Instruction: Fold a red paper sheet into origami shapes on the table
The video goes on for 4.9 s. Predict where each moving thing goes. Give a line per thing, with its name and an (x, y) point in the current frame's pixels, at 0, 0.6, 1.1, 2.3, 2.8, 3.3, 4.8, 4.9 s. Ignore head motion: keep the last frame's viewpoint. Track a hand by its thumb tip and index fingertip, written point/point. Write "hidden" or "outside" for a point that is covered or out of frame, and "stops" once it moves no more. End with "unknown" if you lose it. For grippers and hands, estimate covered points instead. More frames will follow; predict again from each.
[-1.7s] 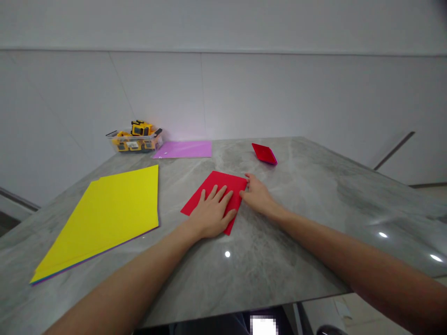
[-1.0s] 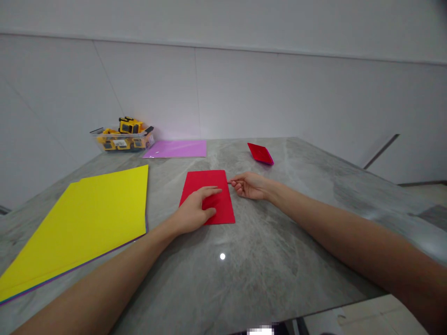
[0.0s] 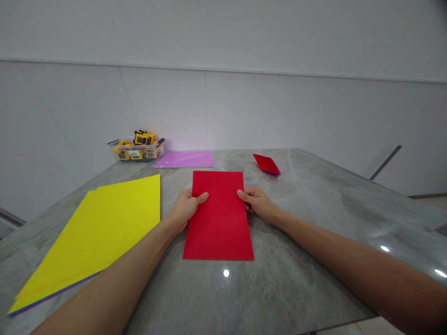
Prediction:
folded red rectangular paper sheet: (219, 213) (218, 218) (217, 223) (210, 255) (209, 255) (207, 258) (213, 248) (212, 247)
left hand: (212, 197)/(212, 197) (208, 194)/(211, 194) (210, 194)/(211, 194) (222, 201)/(226, 204) (221, 201)/(225, 203) (225, 202)/(225, 205) (211, 190)/(213, 193) (209, 189)/(211, 191)
right hand: (237, 193)/(243, 206) (237, 192)/(243, 199) (240, 186)/(242, 193) (231, 200)/(229, 205) (233, 201)/(229, 206) (233, 203)/(232, 207) (231, 209)/(233, 212) (232, 210)/(234, 212)

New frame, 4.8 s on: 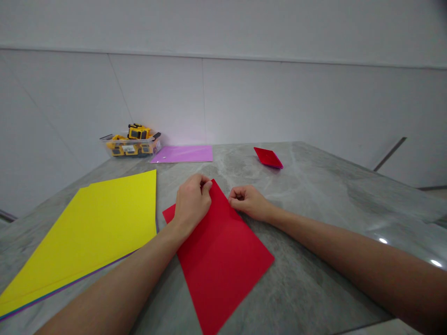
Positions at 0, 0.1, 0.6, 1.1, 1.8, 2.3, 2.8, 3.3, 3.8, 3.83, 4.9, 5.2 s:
folded red rectangular paper sheet: (212, 244) (211, 243) (211, 238) (204, 226) (191, 214) (191, 213) (193, 239) (205, 250) (206, 242) stops
left hand: (209, 184)/(211, 187) (207, 182)/(209, 185) (201, 180)/(203, 183) (191, 175)/(192, 177) (170, 173)/(172, 173) (166, 172)/(166, 173) (194, 179)/(195, 181) (222, 227)/(221, 201) (227, 246)/(235, 206) (227, 247)/(236, 206) (228, 249)/(238, 207) (229, 249)/(237, 210)
right hand: (231, 203)/(233, 206) (231, 204)/(233, 206) (232, 205)/(234, 207) (233, 204)/(235, 207) (235, 201)/(238, 204) (241, 202)/(246, 204) (239, 209)/(238, 211) (234, 234)/(237, 239) (240, 233)/(246, 237) (240, 232)/(246, 235) (233, 210)/(241, 213) (233, 206)/(239, 209)

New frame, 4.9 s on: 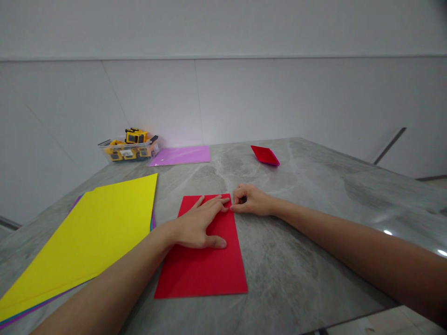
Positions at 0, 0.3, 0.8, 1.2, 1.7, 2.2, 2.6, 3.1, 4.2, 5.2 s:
left hand: (226, 247)/(235, 206) (226, 248)/(234, 210) (226, 248)/(231, 213) (227, 244)/(229, 210) (226, 240)/(226, 205) (224, 241)/(226, 207) (224, 242)/(228, 208) (224, 242)/(227, 208) (224, 242)/(226, 208) (204, 192)/(206, 183)
right hand: (230, 209)/(239, 212) (230, 205)/(237, 208) (230, 197)/(237, 199) (231, 192)/(236, 196) (237, 247)/(245, 249) (235, 230)/(246, 232) (233, 221)/(240, 223) (230, 207)/(236, 210) (228, 194)/(231, 196) (236, 206)/(236, 208)

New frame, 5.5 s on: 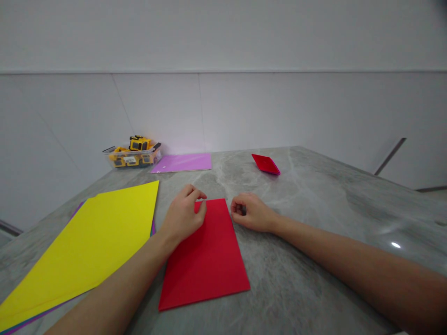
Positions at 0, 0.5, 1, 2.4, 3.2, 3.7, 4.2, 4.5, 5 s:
folded red rectangular paper sheet: (203, 248) (203, 248) (203, 250) (197, 240) stops
left hand: (202, 201)/(206, 201) (209, 212)/(214, 213) (226, 252)/(228, 214) unknown
right hand: (236, 214)/(236, 217) (234, 214)/(235, 216) (230, 217)/(231, 221) (236, 252)/(242, 256) (233, 239)/(238, 244) (230, 229)/(237, 231) (229, 224)/(237, 226) (229, 219)/(235, 222) (223, 206)/(228, 209)

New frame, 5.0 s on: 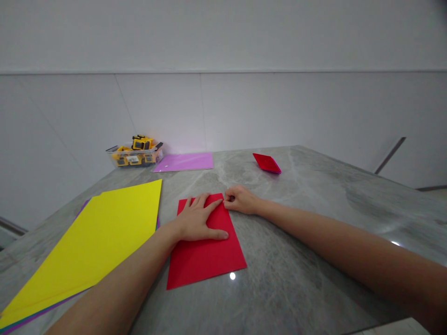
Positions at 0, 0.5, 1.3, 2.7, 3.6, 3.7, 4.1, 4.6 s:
left hand: (227, 237)/(222, 200) (228, 238)/(222, 199) (227, 238)/(221, 200) (229, 249)/(223, 203) (228, 250)/(223, 203) unknown
right hand: (226, 204)/(230, 206) (223, 195)/(227, 198) (225, 202)/(229, 205) (242, 250)/(251, 250) (231, 216)/(237, 217) (229, 210)/(234, 212) (224, 194)/(226, 196) (234, 218)/(240, 222)

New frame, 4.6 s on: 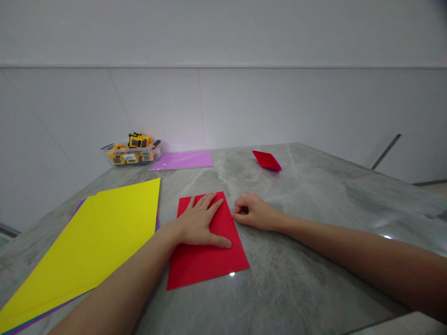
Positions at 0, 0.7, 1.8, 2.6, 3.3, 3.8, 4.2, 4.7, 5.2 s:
right hand: (235, 216)/(241, 220) (237, 233)/(249, 231) (244, 255)/(256, 251) (250, 290)/(262, 279) (239, 250)/(254, 244) (232, 230)/(246, 228) (228, 213)/(238, 213) (222, 191)/(228, 196) (229, 226)/(220, 207)

